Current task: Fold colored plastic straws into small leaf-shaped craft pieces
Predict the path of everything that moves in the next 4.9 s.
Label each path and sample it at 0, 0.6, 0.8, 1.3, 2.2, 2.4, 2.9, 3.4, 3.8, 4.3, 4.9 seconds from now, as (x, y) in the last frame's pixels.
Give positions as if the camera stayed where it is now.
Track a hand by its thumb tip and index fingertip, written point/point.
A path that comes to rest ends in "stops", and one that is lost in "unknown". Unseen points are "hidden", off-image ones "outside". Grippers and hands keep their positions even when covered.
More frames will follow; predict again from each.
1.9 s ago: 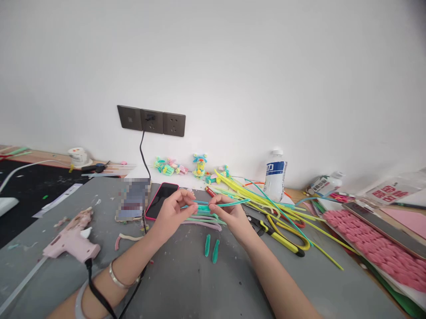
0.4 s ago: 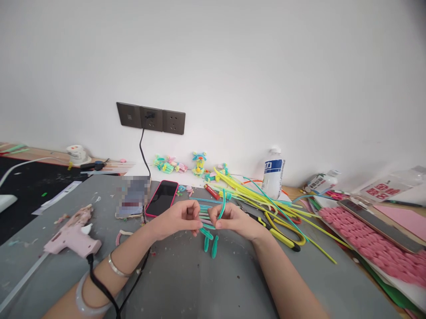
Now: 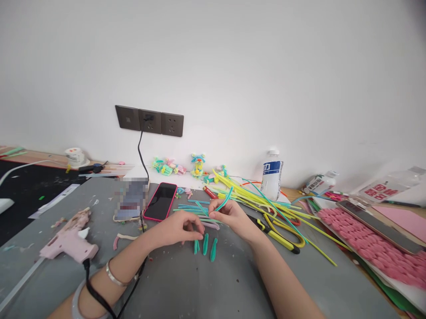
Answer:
teal pipe cleaner: (221, 205) (211, 215) (212, 215) (206, 235) (211, 208) (210, 208) (208, 207) (205, 209) (203, 208) (204, 213) (205, 217)
left hand: (207, 237)/(203, 235) (205, 217)/(200, 223) (206, 222)/(200, 227) (207, 266)/(202, 267) (203, 217)/(203, 214) (201, 215)/(202, 213) (199, 209)/(200, 211) (201, 208)/(201, 210) (198, 201)/(196, 205) (207, 224)/(204, 226) (208, 228)/(207, 231)
right hand: (208, 214)/(211, 217) (205, 221)/(206, 219) (205, 223)/(207, 222) (207, 248)/(200, 234) (207, 208)/(210, 208) (207, 207)/(209, 208) (209, 206)/(209, 207) (200, 210)/(203, 214) (203, 211)/(207, 209) (204, 218)/(208, 217) (205, 221)/(204, 216)

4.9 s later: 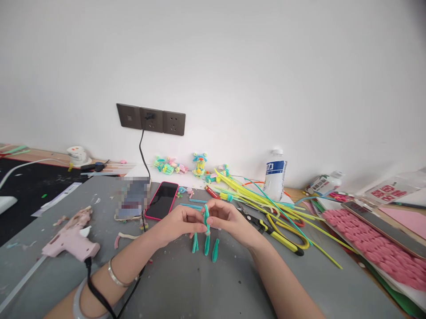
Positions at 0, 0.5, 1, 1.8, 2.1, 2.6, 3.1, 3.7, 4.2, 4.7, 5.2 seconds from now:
teal pipe cleaner: (207, 217) (204, 210) (205, 208) (206, 220) (206, 216) (206, 208) (205, 206) (204, 208) stops
left hand: (210, 228)/(209, 231) (205, 212)/(202, 213) (203, 210)/(199, 211) (207, 230)/(193, 220) (208, 223)/(193, 217) (207, 216)/(206, 229) (202, 214)/(203, 227) (202, 213)/(203, 229) (208, 212)/(211, 221) (207, 212)/(208, 228) (207, 212)/(208, 227)
right hand: (206, 221)/(206, 216) (208, 212)/(209, 218) (209, 211)/(209, 219) (206, 223)/(208, 223) (205, 218)/(208, 218) (205, 207)/(210, 210) (204, 207)/(207, 210) (209, 201)/(212, 206) (206, 206)/(210, 210) stops

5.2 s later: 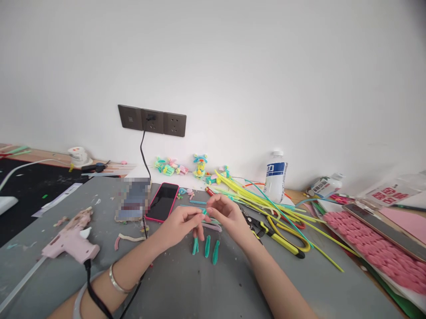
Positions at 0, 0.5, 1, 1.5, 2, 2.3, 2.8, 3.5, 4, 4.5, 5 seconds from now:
teal pipe cleaner: (204, 212) (203, 208) (202, 206) (203, 208) (203, 208) (202, 208) (204, 210) (207, 226) (207, 224) (203, 218) (205, 223)
left hand: (208, 214)/(208, 228) (205, 211)/(206, 223) (204, 209)/(209, 215) (205, 211)/(209, 219) (206, 211)/(211, 215) (205, 211)/(212, 214) (206, 213)/(209, 224) (206, 224)/(204, 238) (204, 221)/(205, 233) (204, 220)/(213, 202) (205, 226)/(218, 207)
right hand: (209, 208)/(210, 209) (209, 207)/(204, 208) (207, 208)/(202, 207) (206, 209)/(200, 207) (206, 209)/(204, 205) (206, 208)/(204, 206) (206, 208)/(205, 210) (208, 223)/(210, 220) (207, 224)/(206, 215) (206, 216)/(207, 221) (205, 222)/(211, 226)

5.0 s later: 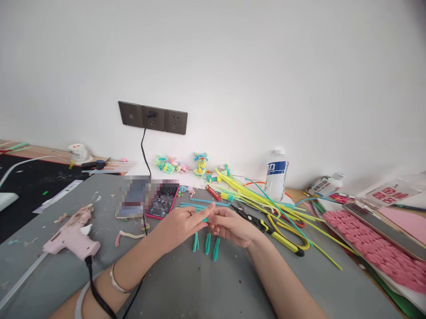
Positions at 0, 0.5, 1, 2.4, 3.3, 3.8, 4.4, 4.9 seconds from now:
folded teal pipe-cleaner leaf: (196, 242) (196, 242) (196, 242) (195, 233) (196, 211) (205, 210) stops
teal pipe cleaner: (206, 221) (203, 243) stops
pale green pipe cleaner: hidden (201, 218) (206, 219) (221, 200) (222, 211) (226, 208) (224, 213) (224, 215)
left hand: (206, 224)/(218, 205) (191, 197)/(197, 195) (194, 218)/(193, 220) (193, 234)/(203, 230) (204, 215)/(204, 211) (202, 209)/(201, 210) (205, 213)/(205, 212) (209, 219)/(205, 220)
right hand: (206, 220)/(211, 224) (206, 234)/(206, 237) (212, 202)/(209, 205) (222, 191)/(218, 203) (206, 211)/(209, 212) (210, 205)/(211, 207) (204, 208)/(207, 211) (202, 212)/(206, 214)

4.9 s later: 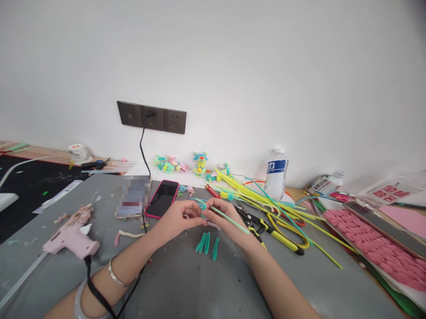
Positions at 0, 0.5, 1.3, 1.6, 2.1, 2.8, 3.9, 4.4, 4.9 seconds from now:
folded teal pipe-cleaner leaf: (202, 208) (205, 205) (205, 205) (202, 204) (199, 198) (205, 214) (205, 225) (205, 234) (200, 230)
pale green pipe cleaner: (223, 214) (224, 214) (222, 215) (229, 208) (219, 198) (216, 200) (215, 205) (216, 211) (219, 216)
left hand: (208, 218)/(204, 220) (206, 211)/(201, 220) (208, 215)/(202, 221) (205, 207)/(199, 210) (202, 205)/(197, 204) (207, 220)/(205, 220) (207, 239)/(204, 240) (205, 250)/(201, 253) (204, 246)/(199, 248)
right hand: (201, 211)/(205, 213) (203, 210)/(206, 214) (201, 210)/(205, 217) (211, 197)/(206, 202) (210, 201)/(205, 205) (207, 205)/(210, 205) (210, 215)/(207, 212) (208, 223)/(207, 224) (206, 218)/(201, 222)

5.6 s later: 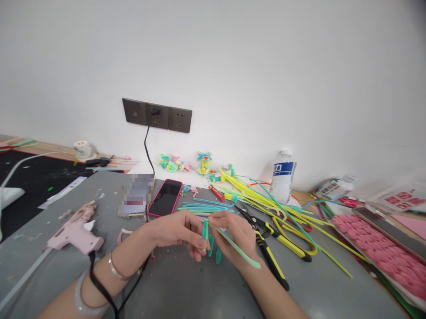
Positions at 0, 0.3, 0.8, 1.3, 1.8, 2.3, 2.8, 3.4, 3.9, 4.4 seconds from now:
folded teal pipe-cleaner leaf: (206, 230) (207, 227) (201, 241) stops
pale green pipe cleaner: (228, 239) (231, 229) (226, 213) (218, 215) (211, 219) (210, 224) (208, 231) (209, 219) (213, 204) (211, 221)
left hand: (209, 248)/(206, 249) (210, 242)/(206, 243) (208, 231)/(199, 230) (209, 212)/(199, 217) (210, 213)/(197, 218) (209, 210)/(200, 217) (210, 210)/(199, 220) (211, 214)/(206, 217) (207, 204)/(200, 209) (212, 217)/(211, 227)
right hand: (213, 225)/(208, 226) (215, 218)/(210, 221) (214, 211)/(214, 214) (216, 205)/(210, 207) (210, 223)/(215, 227) (206, 221)/(213, 228) (201, 227)/(209, 230) (209, 221)/(210, 226) (214, 206)/(213, 201) (211, 218)/(209, 221)

